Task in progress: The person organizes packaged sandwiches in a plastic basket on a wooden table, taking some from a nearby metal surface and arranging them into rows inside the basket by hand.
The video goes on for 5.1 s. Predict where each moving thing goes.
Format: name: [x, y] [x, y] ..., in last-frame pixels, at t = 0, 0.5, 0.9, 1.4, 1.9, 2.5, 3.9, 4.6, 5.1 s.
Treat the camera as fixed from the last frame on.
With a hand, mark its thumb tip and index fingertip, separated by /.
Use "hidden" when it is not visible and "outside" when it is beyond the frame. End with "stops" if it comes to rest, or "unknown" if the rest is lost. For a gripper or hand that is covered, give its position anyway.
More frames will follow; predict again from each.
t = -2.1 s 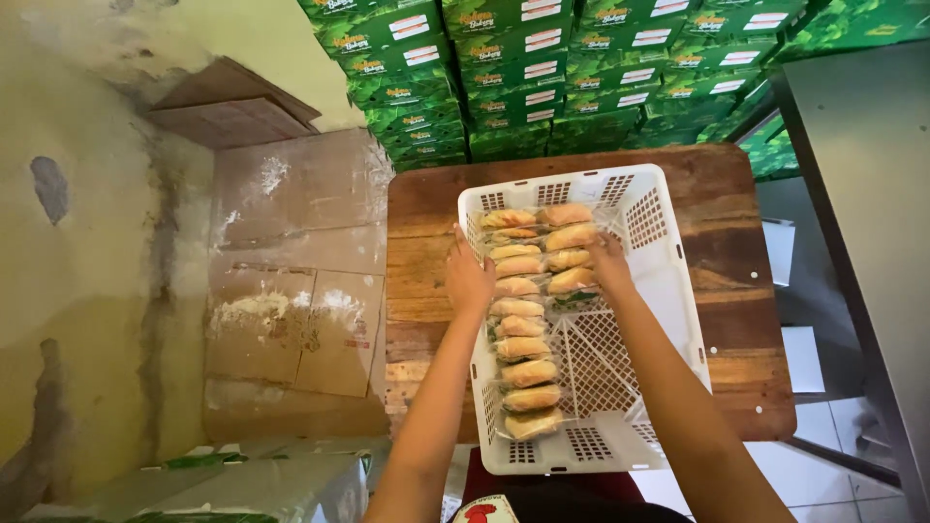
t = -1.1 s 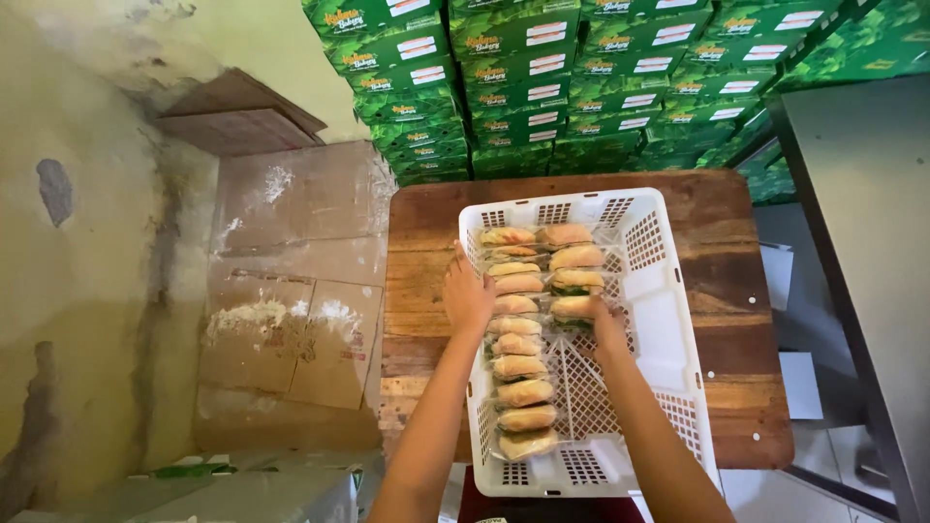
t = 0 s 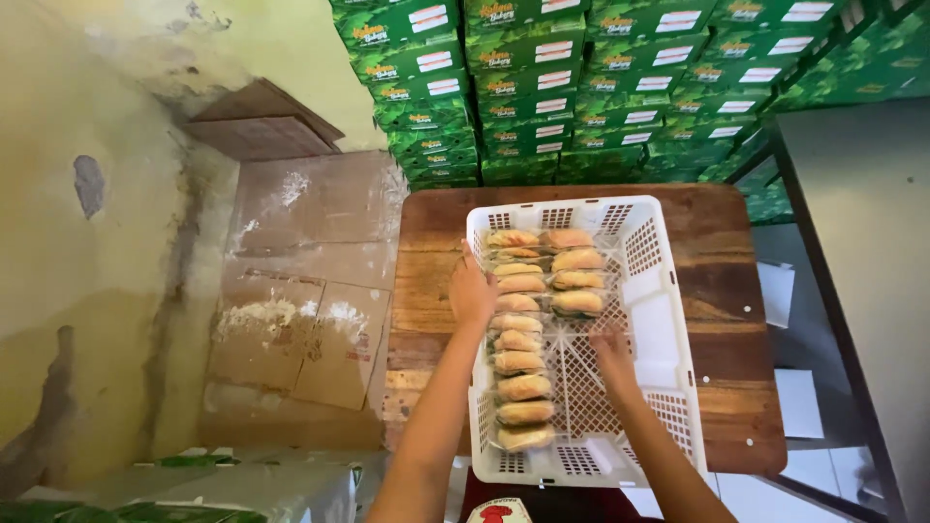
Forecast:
plastic-wrapped sandwich bun: hidden hidden hidden hidden hidden outside outside [830, 336] [617, 390]
left hand: [488, 277]/[463, 244] [491, 280]/[473, 245] [565, 404]/[574, 372] [590, 449]/[592, 440] [600, 444]/[595, 432] [620, 447]/[615, 433] [632, 448]/[628, 439] [626, 451]/[621, 435] [582, 410]/[569, 381]
right hand: [588, 329]/[605, 326] [584, 432]/[582, 416] [571, 471]/[567, 467] [614, 485]/[601, 474] unknown

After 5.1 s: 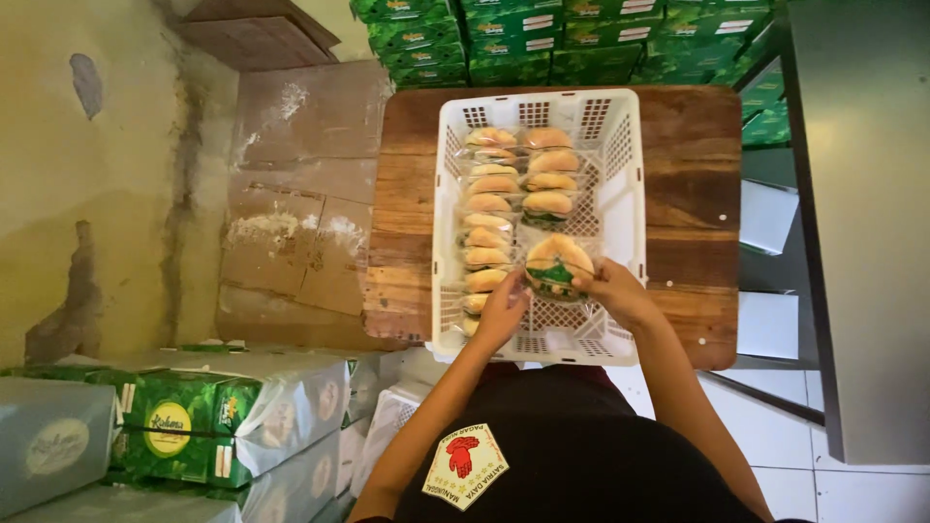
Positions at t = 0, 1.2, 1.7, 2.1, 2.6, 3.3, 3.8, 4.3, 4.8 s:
plastic-wrapped sandwich bun: [558, 269] [543, 216] stops
left hand: [529, 290]/[523, 268] [525, 225]/[506, 198] [524, 235]/[515, 204] [525, 231]/[517, 205] [499, 212]/[487, 184] [492, 219]/[481, 187] [499, 249]/[485, 219] stops
right hand: [569, 283]/[577, 273] [551, 234]/[575, 216] [555, 232]/[571, 225] [559, 228]/[576, 218] [556, 232]/[576, 214] [509, 302]/[512, 278] [514, 301]/[517, 267] [517, 295]/[512, 267] [519, 293]/[515, 266]

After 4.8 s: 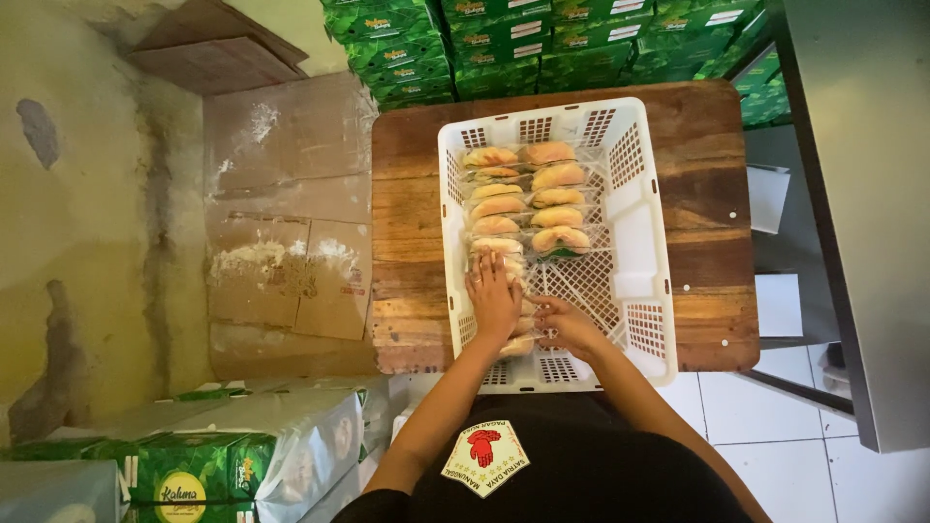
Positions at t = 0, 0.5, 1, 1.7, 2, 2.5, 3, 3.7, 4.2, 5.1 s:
plastic-wrapped sandwich bun: hidden hidden hidden outside outside outside [898, 316] [783, 316] [645, 313] [566, 266]
left hand: [517, 283]/[500, 255] [517, 283]/[499, 255] [513, 285]/[498, 257] [579, 280]/[573, 249] [617, 288]/[622, 259] [678, 281]/[683, 261] [800, 300]/[783, 283] [742, 332]/[717, 303] [627, 333]/[602, 312] [588, 290]/[545, 273]
right hand: [543, 327]/[533, 298] [569, 330]/[562, 303] [607, 333]/[590, 307] [840, 260]/[822, 242] outside outside/[926, 261] [871, 317]/[923, 312] [807, 312]/[804, 295] [659, 304]/[657, 293] [589, 264]/[592, 264]

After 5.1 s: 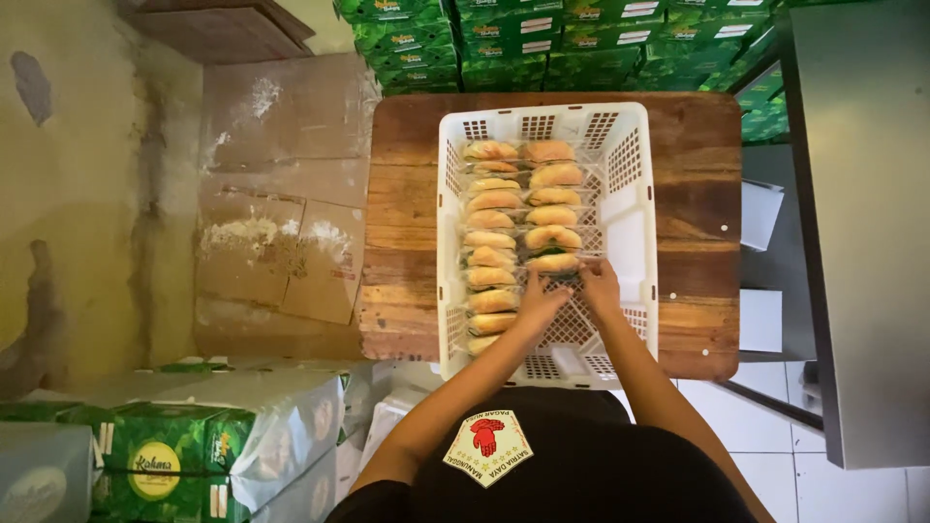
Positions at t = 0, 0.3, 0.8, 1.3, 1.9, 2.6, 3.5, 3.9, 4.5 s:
left hand: [573, 289]/[533, 269] [571, 297]/[542, 266] [566, 292]/[551, 259] [560, 309]/[570, 279] [551, 318]/[562, 303] [468, 279]/[445, 240] [599, 261]/[587, 213] [786, 321]/[824, 277] [769, 332]/[750, 300]
right hand: [577, 264]/[581, 264] [577, 262]/[581, 260] [580, 277]/[602, 264] [582, 268]/[591, 271] [581, 289]/[602, 269] [634, 281]/[655, 283] [742, 295]/[735, 287] [929, 234]/outside [852, 323]/[857, 310]

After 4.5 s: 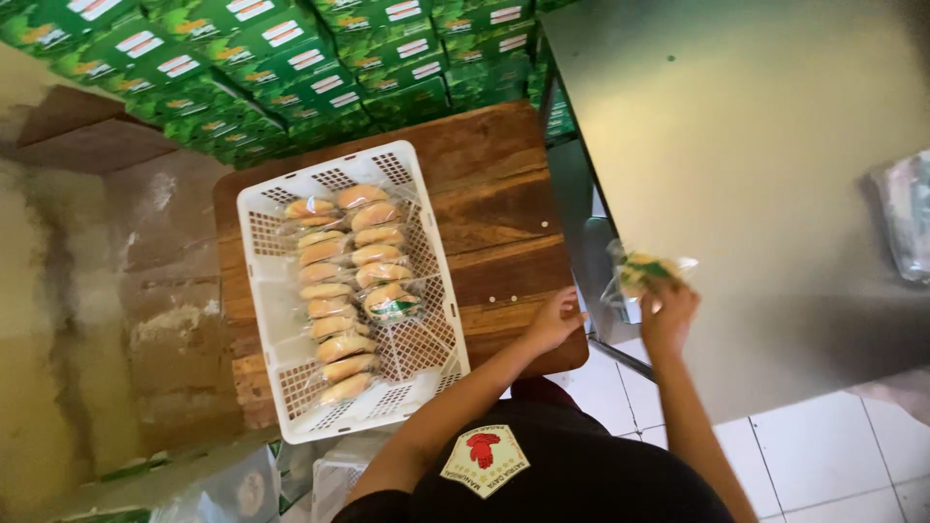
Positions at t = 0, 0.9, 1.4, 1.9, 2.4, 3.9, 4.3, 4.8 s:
plastic-wrapped sandwich bun: [648, 275] [461, 300] [370, 329] [372, 327] [387, 322] [393, 321] [379, 322] [365, 322]
left hand: [587, 316]/[574, 287] [471, 317]/[456, 286] [397, 345]/[385, 328] [404, 354]/[396, 340] [424, 351]/[422, 337] [416, 358]/[418, 335] [405, 363]/[411, 347] [394, 358]/[396, 332]
right hand: [645, 292]/[645, 279] [514, 298]/[517, 283] [424, 313]/[426, 308] [426, 308]/[430, 308] [439, 303]/[441, 301] [412, 283]/[426, 264] [370, 264]/[377, 240] [359, 265]/[363, 239]

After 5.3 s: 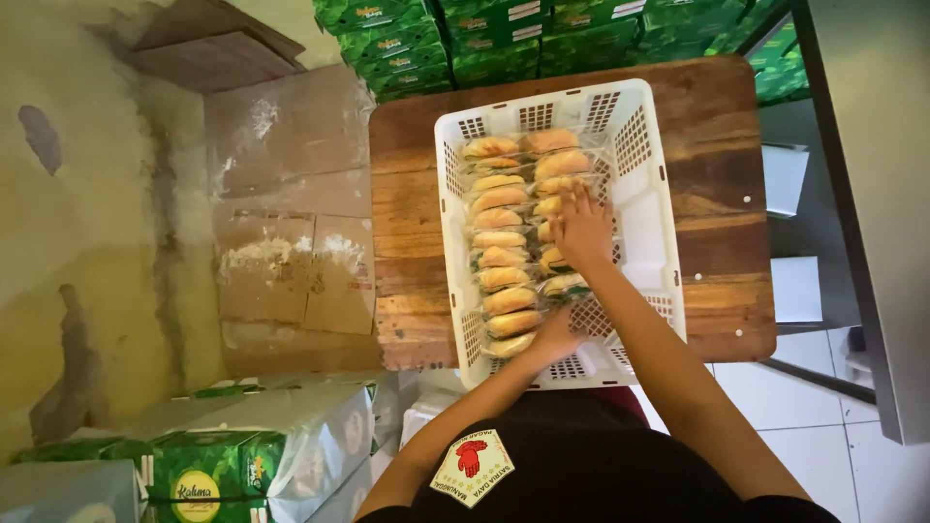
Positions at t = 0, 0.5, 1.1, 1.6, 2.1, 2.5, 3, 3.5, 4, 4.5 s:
white plastic basket: [558, 238] [558, 238] [558, 238] [565, 241] [573, 251] [576, 251] [572, 255] [564, 252] [561, 255] [566, 248]
left hand: [596, 332]/[585, 303] [595, 332]/[599, 314] [672, 293]/[637, 256] [665, 266]/[645, 241] [614, 263]/[613, 237] [634, 280]/[641, 264] [594, 321]/[573, 311] [588, 281]/[587, 255] [552, 285]/[555, 264] [520, 260]/[505, 226]
right hand: [551, 223]/[562, 196] [609, 252]/[605, 230] [633, 336]/[633, 325] [650, 326]/[650, 306] [656, 325]/[655, 310] [659, 323]/[658, 307] [662, 325]/[663, 303] [659, 314]/[668, 307] [659, 316]/[670, 306] [669, 288]/[684, 292]

